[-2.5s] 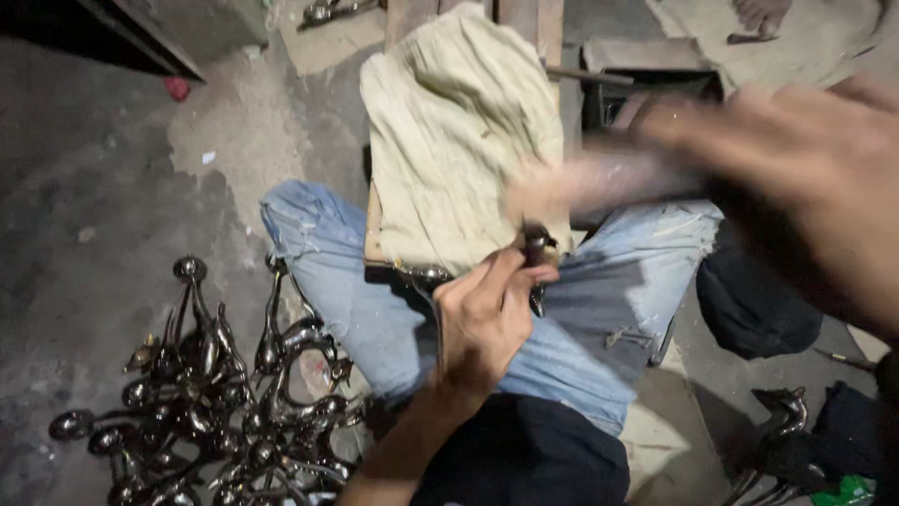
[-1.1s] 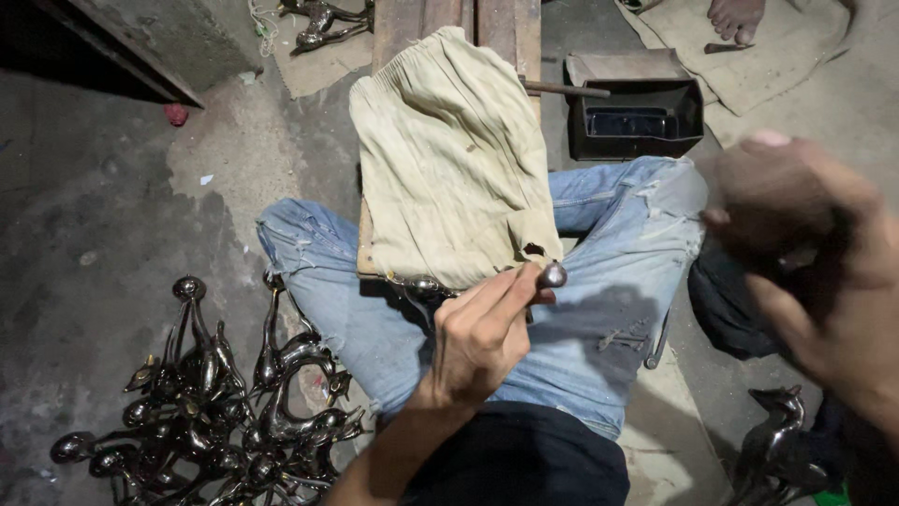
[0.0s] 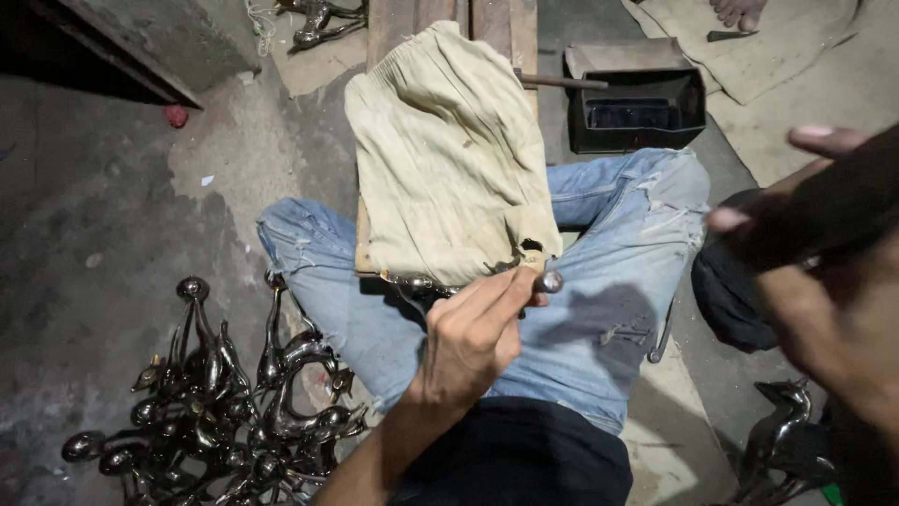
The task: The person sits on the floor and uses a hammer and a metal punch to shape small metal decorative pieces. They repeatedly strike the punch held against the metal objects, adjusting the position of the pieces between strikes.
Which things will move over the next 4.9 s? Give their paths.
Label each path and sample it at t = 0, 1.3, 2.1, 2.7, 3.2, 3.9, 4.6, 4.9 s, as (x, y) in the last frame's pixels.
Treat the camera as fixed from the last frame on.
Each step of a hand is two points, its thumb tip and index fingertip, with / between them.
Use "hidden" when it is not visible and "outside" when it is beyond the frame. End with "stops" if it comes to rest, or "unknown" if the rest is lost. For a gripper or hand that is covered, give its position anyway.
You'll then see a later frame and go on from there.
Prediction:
wooden mallet block: (822, 204) (661, 248) (584, 281) (585, 275) (592, 253) (624, 318) (532, 217) (644, 148)
metal punch: (544, 285) (537, 278) (387, 261) (388, 377) (407, 276) (409, 280) (358, 248) (437, 169)
dark metal deer figurine: (421, 292) (421, 292) (453, 295) (475, 305) (529, 299) (527, 325) (477, 305) (477, 305)
left hand: (511, 296)/(533, 266) (512, 297)/(533, 269) (391, 277)/(394, 260) (395, 345)/(438, 349) (429, 300)/(430, 282) (429, 301)/(425, 286) (386, 257)/(380, 242) (450, 194)/(459, 181)
right hand: (722, 255)/(743, 167) (720, 292)/(674, 199) (534, 315)/(563, 277) (568, 298)/(570, 260) (582, 282)/(589, 239) (594, 354)/(580, 293) (527, 263)/(535, 208) (602, 204)/(627, 176)

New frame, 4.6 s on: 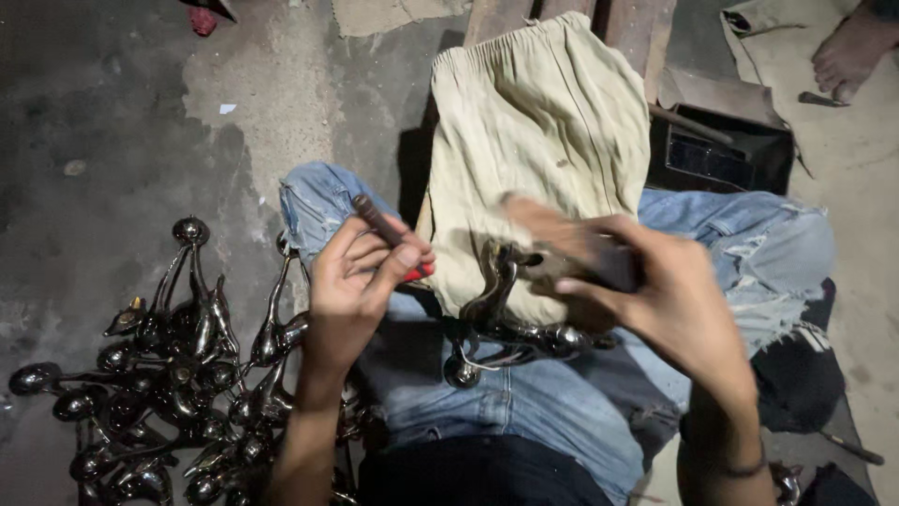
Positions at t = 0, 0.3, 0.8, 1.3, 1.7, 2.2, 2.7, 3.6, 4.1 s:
wooden mallet block: (579, 245) (712, 201) (656, 167) (630, 180) (656, 147) (629, 139) (649, 92) (616, 124) (608, 176)
metal punch: (385, 231) (502, 173) (525, 206) (533, 209) (522, 212) (511, 206) (508, 209) (503, 217) (502, 228)
left hand: (414, 248)/(409, 228) (515, 209)/(518, 189) (536, 230)/(534, 209) (530, 230)/(542, 197) (523, 236)/(529, 225) (521, 236)/(511, 198) (521, 235)/(510, 212) (514, 239)/(502, 228) (518, 244)/(508, 236)
right hand: (562, 291)/(583, 234) (652, 247)/(683, 223) (626, 220)/(666, 160) (633, 241)/(635, 166) (653, 187)/(630, 130) (636, 205)/(652, 128) (642, 185)/(653, 119) (626, 179)/(618, 89) (636, 208)/(616, 145)

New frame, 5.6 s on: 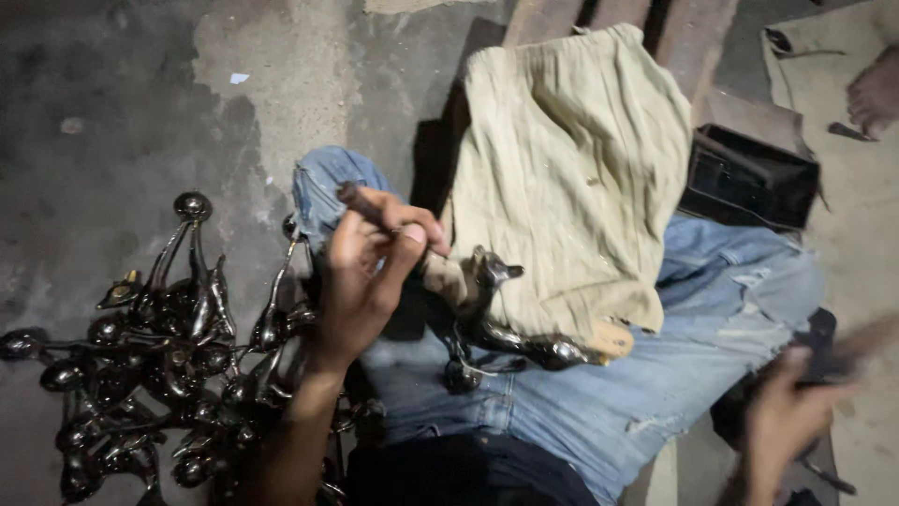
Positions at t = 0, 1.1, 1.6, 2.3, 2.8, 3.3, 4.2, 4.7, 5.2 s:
metal punch: (386, 218) (481, 364) (428, 330) (456, 269) (242, 402) (213, 460) (378, 314) (371, 311) (360, 314)
dark metal deer figurine: (510, 339) (495, 331) (493, 308) (522, 206) (401, 370) (394, 370) (521, 279) (511, 278) (507, 295)
beige cloth: (569, 186) (569, 186) (569, 186) (569, 186) (569, 186) (568, 182) (546, 175) (557, 192) (557, 192)
thin string loop: hidden hidden hidden hidden hidden hidden (527, 215) (526, 247) (525, 211)
left hand: (418, 225)/(409, 226) (510, 372)/(489, 346) (480, 346)/(472, 351) (511, 274)/(511, 278) (319, 380)/(345, 386) (278, 414)/(267, 458) (428, 322)/(437, 326) (423, 318)/(411, 334) (410, 323)/(388, 339)
right hand: (792, 348)/(857, 374) (545, 332)/(546, 308) (505, 366)/(500, 328) (476, 411)/(462, 393) (422, 340)/(407, 312) (511, 238)/(516, 181) (613, 271)/(614, 239) (598, 310)/(591, 266) (652, 227)/(652, 213)

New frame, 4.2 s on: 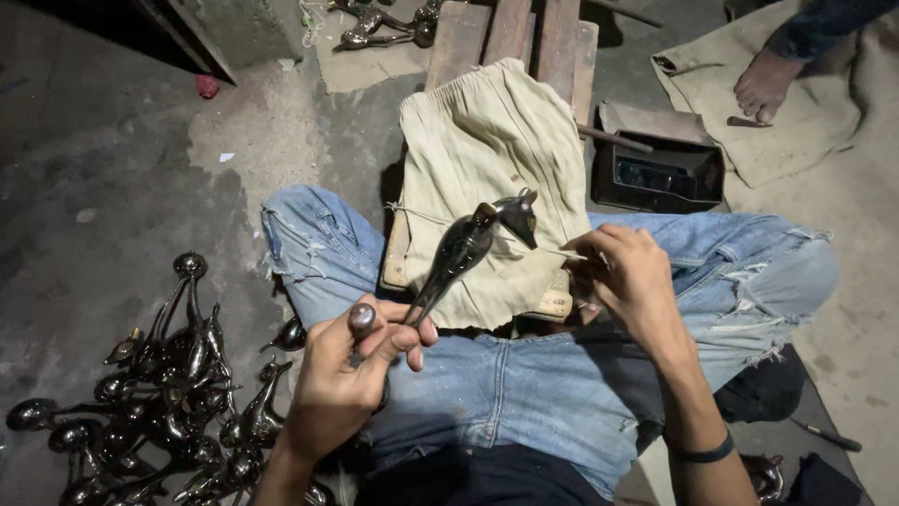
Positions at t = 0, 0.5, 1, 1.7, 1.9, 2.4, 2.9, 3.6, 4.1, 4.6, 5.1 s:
metal punch: (361, 332) (355, 332) (345, 336) (385, 278) (392, 283) (384, 310) (437, 95) (611, 250) (611, 263) (611, 253) (610, 263)
dark metal deer figurine: (461, 250) (457, 256) (457, 272) (465, 231) (468, 226) (466, 238) (485, 250) stops
thin string loop: (492, 236) (493, 260) (487, 231) (472, 200) (469, 201) (483, 223) (489, 208) stops
left hand: (409, 333)/(417, 336) (404, 333)/(395, 349) (393, 339)/(374, 355) (422, 286)/(419, 294) (426, 296)/(420, 306) (408, 322)/(402, 343) (447, 116)/(464, 104) (401, 163)/(420, 153) (415, 180)/(423, 167) (415, 180)/(421, 167) (405, 180)/(412, 169)
right hand: (579, 274)/(573, 244) (567, 305)/(555, 268) (599, 224)/(598, 213) (550, 211)/(526, 191) (517, 199)/(518, 186) (583, 252)/(581, 221) (539, 170)/(549, 136) (575, 261)/(624, 231) (560, 267)/(565, 248) (564, 271)/(562, 253) (560, 276)/(562, 268)

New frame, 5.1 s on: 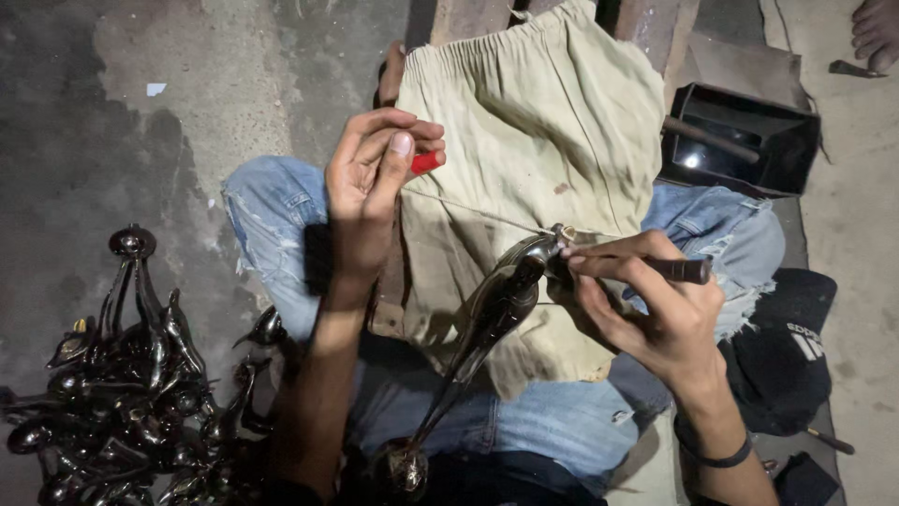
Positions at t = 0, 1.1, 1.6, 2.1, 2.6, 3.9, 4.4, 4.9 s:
wooden mallet block: hidden hidden hidden hidden hidden hidden outside (855, 59)
metal punch: (646, 266) (635, 279) (650, 282) (588, 184) (605, 211) (556, 190) (562, 201) (573, 203)
left hand: (401, 134)/(411, 116) (380, 137)/(384, 118) (381, 134)/(388, 115) (507, 199)/(551, 139) (560, 233)/(604, 172) (563, 220)/(567, 207) (553, 224)/(565, 206) (559, 233)/(558, 227)
right hand: (582, 269)/(587, 264) (562, 294)/(579, 285) (589, 304)/(599, 292) (571, 203)/(601, 157) (573, 249)/(652, 165) (659, 377)/(664, 355) (820, 199)/(840, 169) (788, 152)/outside

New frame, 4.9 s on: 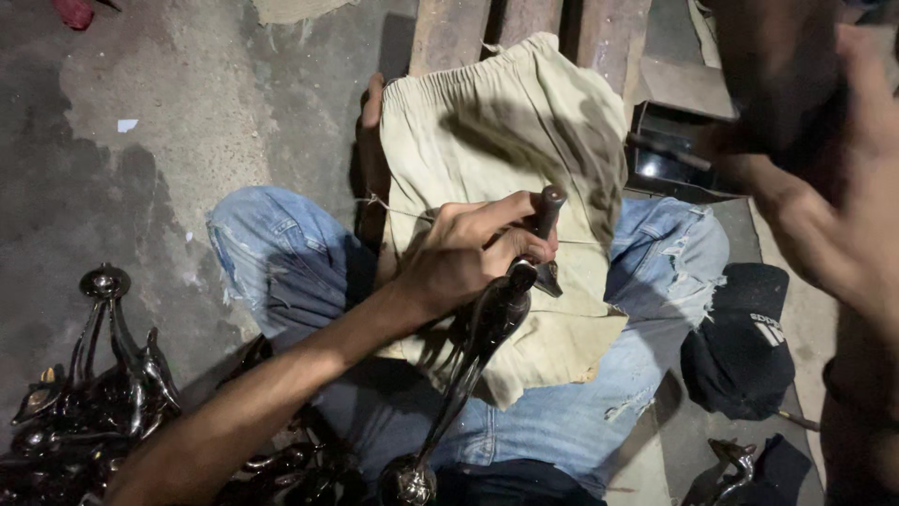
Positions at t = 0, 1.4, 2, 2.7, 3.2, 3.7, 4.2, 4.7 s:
wooden mallet block: (780, 77) (621, 181) (736, 170) (735, 170) (737, 196) (698, 256) (685, 273) (845, 310)
metal punch: (548, 215) (553, 226) (563, 234) (577, 237) (580, 240) (579, 263) stops
left hand: (537, 244)/(536, 239) (537, 253)/(539, 231) (550, 259)/(539, 252) (558, 267)/(568, 242) (562, 276)/(576, 253) (555, 298)/(549, 269) (559, 288)/(563, 273) (553, 295)/(569, 261)
right hand: (734, 159)/(798, 20) (729, 220)/(696, 146) (744, 241)/(765, 156) (733, 241)/(762, 141) (757, 285)/(788, 203) (772, 332)/(785, 261) (777, 356)/(763, 261) (773, 316)/(802, 271)

